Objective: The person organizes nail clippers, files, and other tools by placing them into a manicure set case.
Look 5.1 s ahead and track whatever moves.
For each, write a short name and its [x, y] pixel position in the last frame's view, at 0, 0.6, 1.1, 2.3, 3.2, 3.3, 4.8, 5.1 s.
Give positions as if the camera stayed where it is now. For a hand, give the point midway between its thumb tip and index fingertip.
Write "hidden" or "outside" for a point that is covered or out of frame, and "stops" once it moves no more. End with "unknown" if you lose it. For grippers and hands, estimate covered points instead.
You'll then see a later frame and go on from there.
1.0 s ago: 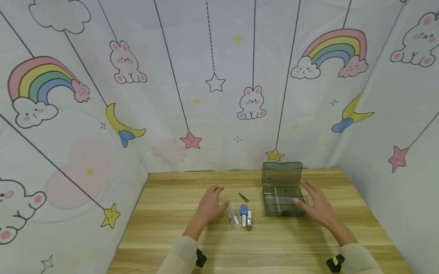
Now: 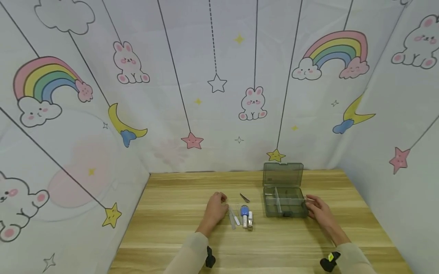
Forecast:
left hand: [223, 200] [222, 201] [223, 200] [224, 201] [223, 202] [224, 202] [239, 196] [247, 195]

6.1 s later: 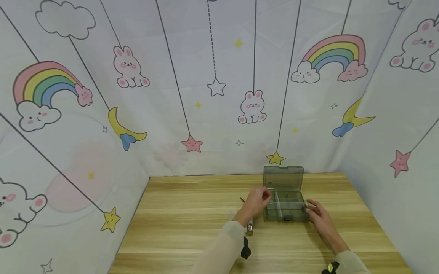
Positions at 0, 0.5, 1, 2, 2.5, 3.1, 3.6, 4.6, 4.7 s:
small metal nail clipper: [243, 200] [243, 200] [243, 200] [243, 200] [245, 202] [247, 203] [245, 202] [259, 200] [261, 200]
left hand: [266, 196] [268, 196] [266, 195] [240, 197] [240, 198] [241, 203] [239, 202] [253, 200] [254, 200]

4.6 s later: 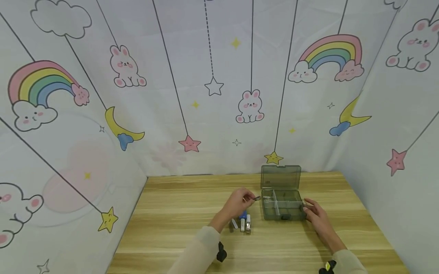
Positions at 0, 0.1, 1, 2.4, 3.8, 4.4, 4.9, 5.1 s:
small metal nail clipper: [257, 199] [259, 199] [269, 205] [271, 211] stops
left hand: [250, 199] [252, 199] [263, 204] [261, 204] [229, 205] [225, 213] [223, 217] [223, 219]

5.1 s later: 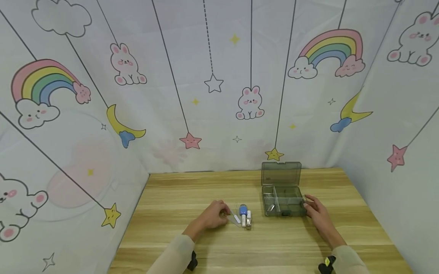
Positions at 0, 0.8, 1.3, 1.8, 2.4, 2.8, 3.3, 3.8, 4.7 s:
clear glass nail file: [233, 219] [233, 221] [235, 218] [236, 209] [250, 201] [262, 194] [274, 190] [282, 188] [288, 189]
left hand: [224, 216] [225, 218] [223, 218] [227, 206] [244, 197] [254, 194] [264, 192] [272, 189] [279, 190]

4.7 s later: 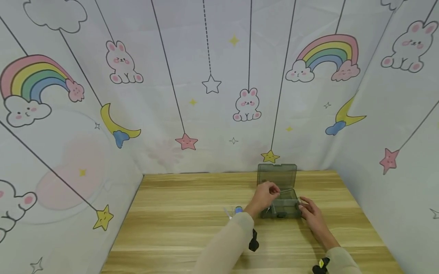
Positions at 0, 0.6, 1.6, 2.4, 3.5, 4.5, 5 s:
left hand: [275, 192] [275, 193] [249, 189] [233, 201] [227, 211] [225, 215] [224, 215]

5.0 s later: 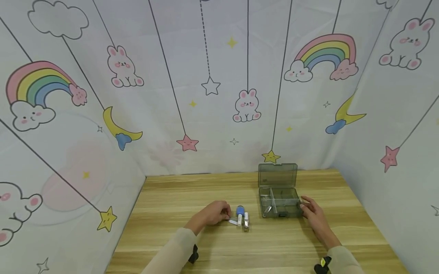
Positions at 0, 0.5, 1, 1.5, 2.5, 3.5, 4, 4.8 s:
clear slim manicure stick: hidden [235, 217] [239, 213] [248, 205] [271, 193] [284, 189] [288, 192] [288, 194]
left hand: [226, 215] [226, 213] [230, 210] [239, 202] [261, 193] [274, 189] [277, 192] [277, 194]

